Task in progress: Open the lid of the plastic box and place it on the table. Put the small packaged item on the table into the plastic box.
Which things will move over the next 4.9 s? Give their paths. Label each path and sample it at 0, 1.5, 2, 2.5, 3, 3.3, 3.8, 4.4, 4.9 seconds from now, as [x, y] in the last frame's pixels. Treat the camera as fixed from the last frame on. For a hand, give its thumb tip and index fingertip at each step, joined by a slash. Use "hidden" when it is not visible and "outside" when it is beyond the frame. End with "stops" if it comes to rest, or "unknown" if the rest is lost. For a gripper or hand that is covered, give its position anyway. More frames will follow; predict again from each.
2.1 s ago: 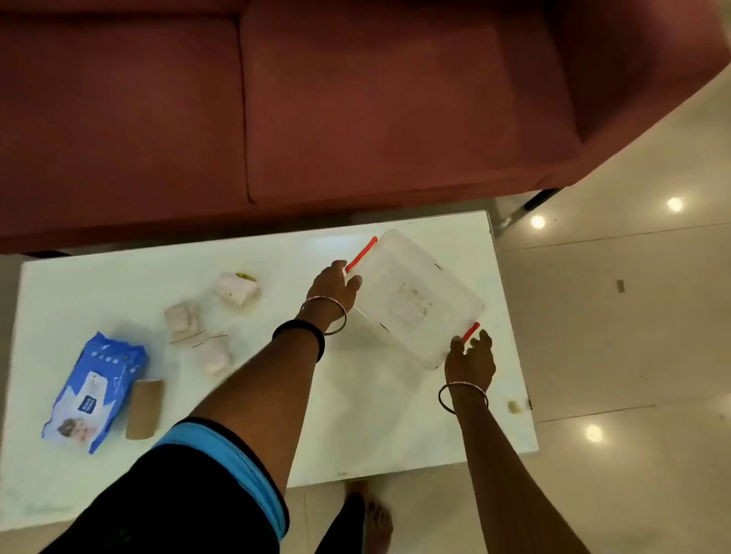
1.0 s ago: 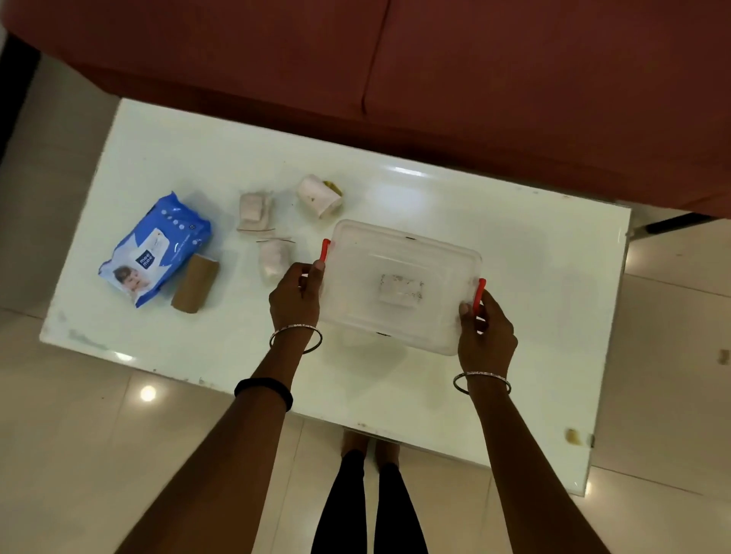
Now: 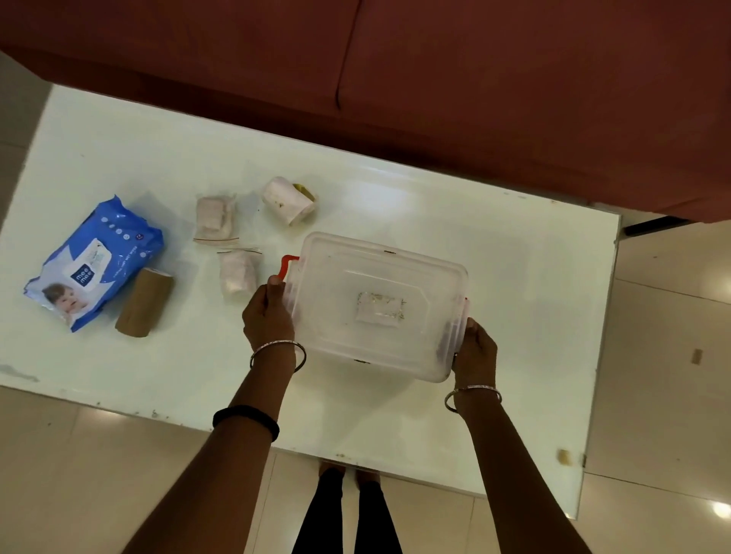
clear plastic lid: [378, 305] [381, 304] [388, 318] [591, 331] [540, 309] [519, 305] stops
left hand: [274, 277]/[289, 292] [289, 301]/[295, 300] [289, 301]/[294, 299] [270, 290]/[284, 292] [300, 302]/[296, 288] [300, 301]/[297, 287] [259, 309]/[263, 299] [204, 278]/[201, 280] [245, 270]/[225, 268]
right hand: [467, 326]/[454, 338] [278, 275]/[294, 275] [288, 273]/[316, 270] [608, 272]/[646, 321] [541, 347]/[546, 376] [483, 359]/[505, 384] [494, 348]/[500, 366] [279, 217]/[284, 204] [273, 210]/[288, 186]

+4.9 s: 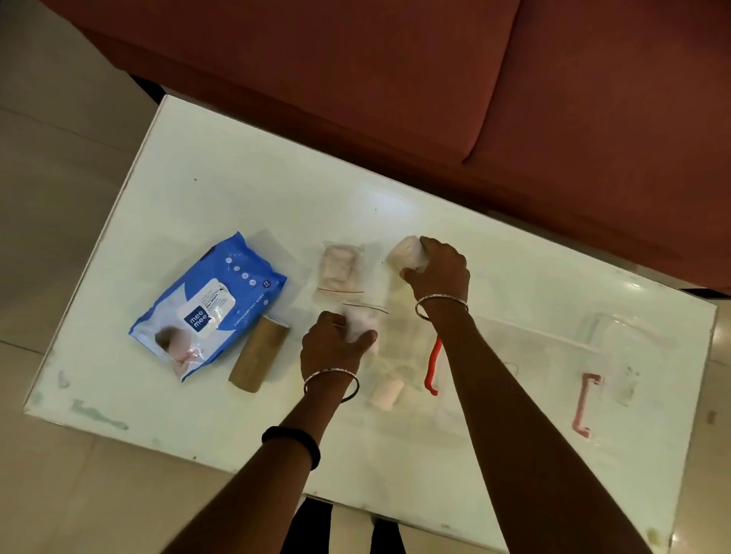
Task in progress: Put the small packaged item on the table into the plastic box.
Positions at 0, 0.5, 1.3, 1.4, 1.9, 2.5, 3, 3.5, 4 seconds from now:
brown bandage roll: [259, 353] [259, 353] [259, 353] [259, 353] [259, 353] [259, 353] [259, 353] [260, 345] [285, 352]
large white gauze roll: [408, 256] [494, 301] [515, 357] [506, 360] [495, 356] [486, 352] stops
small zip bag of white gauze: [361, 323] [363, 311] [482, 339] [472, 338] [466, 340] [457, 340] stops
small zip bag of beige gauze: [340, 268] [340, 268] [340, 268] [340, 268] [340, 268] [340, 268] [340, 268] [340, 268] [347, 282]
left hand: [376, 331]/[345, 323] [375, 321]/[359, 308] [483, 350]/[465, 329] [468, 352]/[453, 321] [470, 396]/[466, 361] [465, 370]/[456, 321] [323, 352]/[323, 337] [274, 353]/[250, 335] [307, 352]/[281, 336]
right hand: [406, 269]/[420, 244] [485, 311]/[511, 292] [513, 361]/[521, 356] [506, 361]/[514, 355] [497, 355]/[505, 356] [492, 353]/[489, 355] [485, 337]/[483, 329] [341, 269]/[372, 263] [341, 296]/[357, 300]

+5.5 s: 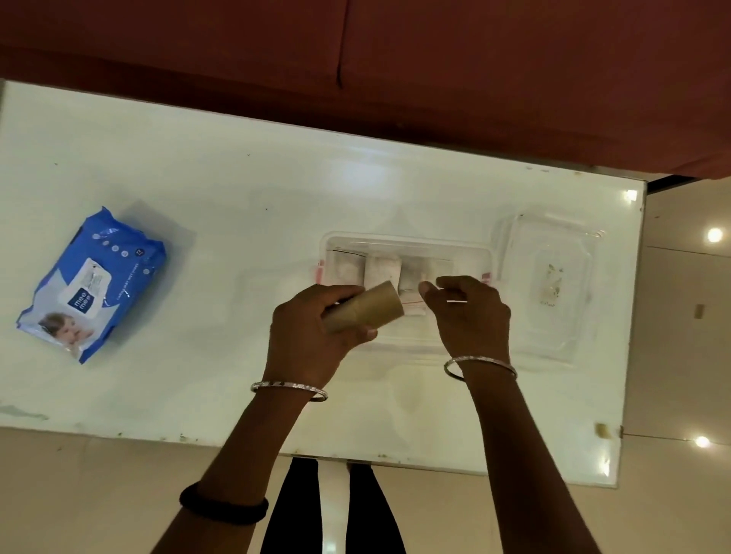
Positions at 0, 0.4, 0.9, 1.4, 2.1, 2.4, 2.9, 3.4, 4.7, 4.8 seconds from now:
brown bandage roll: [363, 310] [388, 317] [364, 321] stops
small wrapped white roll: [295, 337] [295, 337] [295, 337] [295, 337] [302, 334] [271, 346] [295, 329] [471, 293] [443, 282] [443, 282]
left hand: [379, 332]/[364, 289] [370, 303]/[365, 275] [311, 306]/[315, 306] [254, 316]/[260, 311] [306, 338]/[293, 327] [272, 355]/[262, 344] [271, 334]/[286, 329] [358, 314]/[371, 308] [224, 314]/[231, 305] [178, 324]/[182, 312]
right hand: [423, 284]/[436, 283] [402, 319]/[405, 320] [376, 321]/[400, 333] [395, 300]/[405, 316] [301, 352]/[302, 358] [275, 356]/[277, 351] [281, 343]/[301, 329] [471, 296]/[480, 293] [324, 296]/[314, 288] [271, 295]/[260, 289]

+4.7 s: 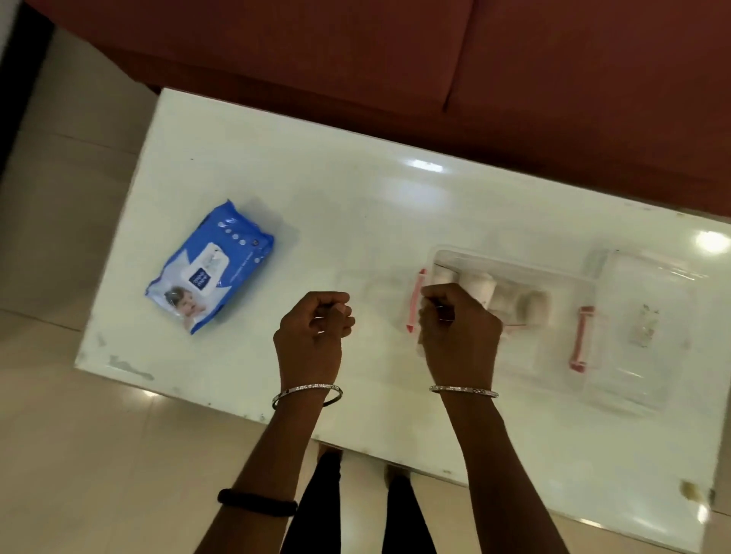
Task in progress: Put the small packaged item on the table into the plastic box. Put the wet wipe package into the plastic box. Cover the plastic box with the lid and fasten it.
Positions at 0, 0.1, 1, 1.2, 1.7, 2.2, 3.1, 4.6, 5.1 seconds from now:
clear plastic lid: [645, 327] [645, 327] [645, 327] [645, 327] [645, 327] [645, 327] [645, 327] [686, 334] [646, 316]
blue wet wipe package: [210, 267] [210, 267] [211, 273] [225, 292] [348, 303] [502, 315] [486, 316] [482, 320] [482, 320]
left hand: [337, 307]/[345, 299] [294, 310]/[300, 300] [185, 300]/[183, 299] [191, 315]/[191, 305] [287, 296]/[296, 284] [462, 288]/[446, 291] [453, 309]/[445, 296] [697, 266]/[681, 236] [583, 197]/[560, 226]
right hand: [430, 303]/[422, 294] [381, 296]/[371, 289] [233, 249]/[256, 248] [256, 277]/[275, 273] [405, 328]/[424, 306] [558, 347]/[568, 333] [539, 337]/[549, 330] [662, 415]/[678, 406] outside

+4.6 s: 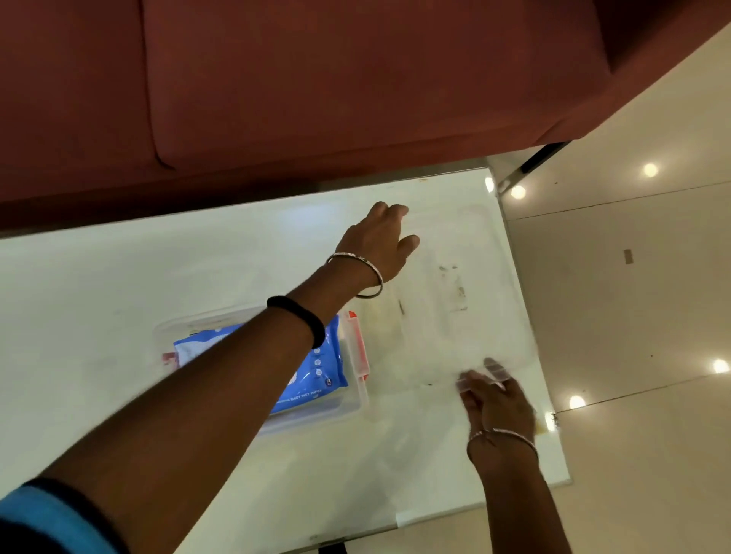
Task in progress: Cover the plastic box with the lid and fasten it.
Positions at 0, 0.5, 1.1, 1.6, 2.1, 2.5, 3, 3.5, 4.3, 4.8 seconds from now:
clear plastic box with red latches: [268, 369] [268, 369] [268, 369] [268, 369] [268, 369] [268, 369] [268, 369] [268, 369] [260, 375] [163, 404]
clear plastic lid: [453, 291] [343, 320] [263, 357] [270, 356] [270, 362] [270, 367] [274, 366] [277, 362] [269, 368] [177, 394]
blue wet wipe package: [280, 366] [280, 366] [280, 366] [280, 366] [280, 366] [280, 366] [280, 366] [280, 366] [271, 364] [186, 390]
left hand: [417, 233]/[404, 207] [175, 248]/[232, 266] [165, 394]/[137, 356] [171, 394]/[145, 356] [171, 399]/[153, 364] [170, 409]/[163, 406] [167, 409]/[190, 390] [173, 400]/[169, 389] [157, 411]/[147, 384] [48, 439]/[36, 412]
right hand: [464, 378]/[480, 359] [442, 341]/[450, 327] [347, 348]/[367, 310] [344, 352]/[370, 316] [342, 361]/[367, 327] [343, 366]/[366, 337] [339, 374]/[358, 350] [345, 373]/[360, 353] [341, 373]/[355, 346] [246, 405]/[270, 372]

